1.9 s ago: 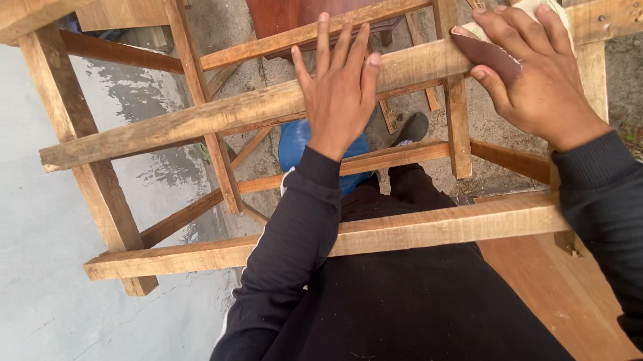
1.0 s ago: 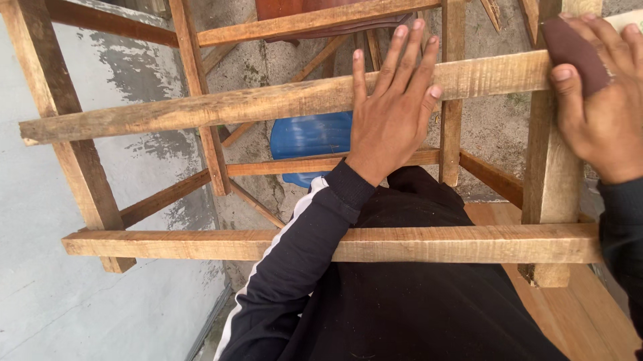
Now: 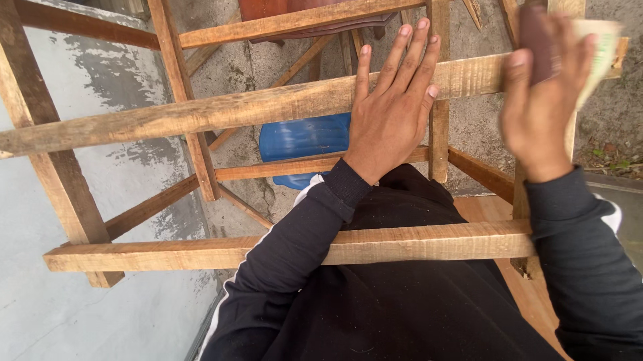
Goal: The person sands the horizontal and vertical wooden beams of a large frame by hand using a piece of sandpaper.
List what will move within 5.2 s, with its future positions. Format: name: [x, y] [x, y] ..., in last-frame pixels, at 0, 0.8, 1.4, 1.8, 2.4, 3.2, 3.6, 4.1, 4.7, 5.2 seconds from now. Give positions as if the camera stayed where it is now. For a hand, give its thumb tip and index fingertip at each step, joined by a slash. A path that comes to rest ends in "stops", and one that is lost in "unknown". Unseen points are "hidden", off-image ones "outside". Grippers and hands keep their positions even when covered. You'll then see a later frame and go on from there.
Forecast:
folded brown sandpaper with cream backing: [568, 52] [568, 42] [525, 62] [529, 71] [517, 69] [485, 86] [454, 91] [488, 82] [488, 82] [482, 90]
left hand: [434, 87]/[435, 41] [457, 101]/[456, 52] [452, 111]/[447, 56] [430, 110]/[426, 55] [426, 101]/[428, 54] [415, 86]/[412, 48] [411, 82]/[409, 53] [387, 93]/[384, 53] [380, 88]/[380, 58] [382, 89]/[378, 61]
right hand: [522, 65]/[524, 35] [538, 63]/[531, 30] [486, 95]/[486, 48] [470, 132]/[475, 58] [500, 121]/[491, 35] [489, 85]/[506, 68] [454, 96]/[483, 78] [485, 82]/[493, 63] [461, 95]/[495, 54] [475, 102]/[478, 61]

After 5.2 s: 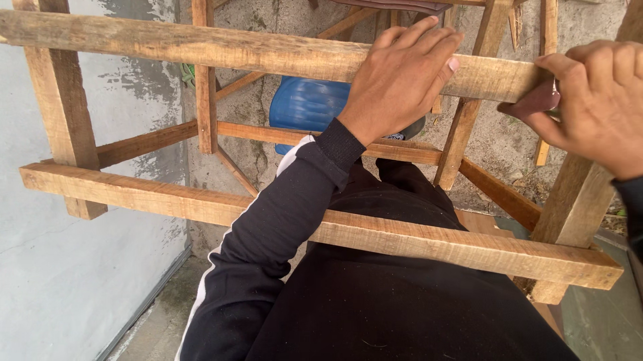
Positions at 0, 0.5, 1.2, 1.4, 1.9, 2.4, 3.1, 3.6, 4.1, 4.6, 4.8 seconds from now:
folded brown sandpaper with cream backing: [545, 94] [517, 101] [463, 89] [518, 97] [481, 89] [436, 81] [458, 82] [419, 75] [379, 67] [347, 63] [368, 77]
left hand: [453, 65]/[454, 35] [447, 54]/[445, 34] [436, 55]/[440, 32] [427, 66]/[434, 27] [408, 69]/[420, 33] [396, 54]/[404, 15] [370, 51]/[377, 26] [357, 46]/[364, 17] [344, 34]/[360, 25] outside [300, 4]/outside
right hand: [530, 106]/[554, 61] [486, 109]/[537, 76] [458, 96]/[484, 66] [469, 98]/[504, 59] [446, 95]/[481, 63] [435, 92]/[463, 68] [424, 94]/[461, 52] [416, 85]/[436, 56] [380, 82]/[405, 51] [346, 80]/[369, 55] [346, 92]/[371, 49]

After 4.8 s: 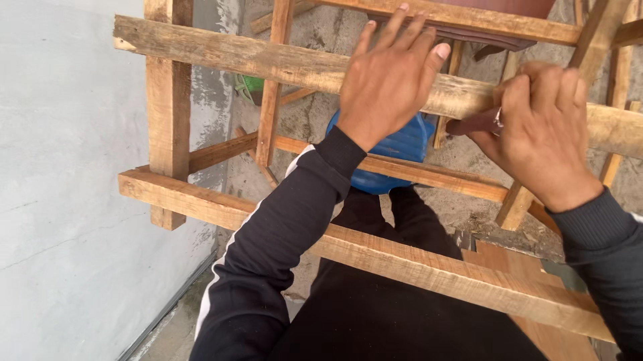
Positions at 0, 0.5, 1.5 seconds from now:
folded brown sandpaper with cream backing: [488, 119] [493, 116] [418, 102]
left hand: [439, 45]/[428, 25] [429, 64]/[430, 40] [377, 74]/[384, 50]
right hand: [455, 129]/[503, 93] [460, 118]/[501, 85] [405, 113]/[420, 74]

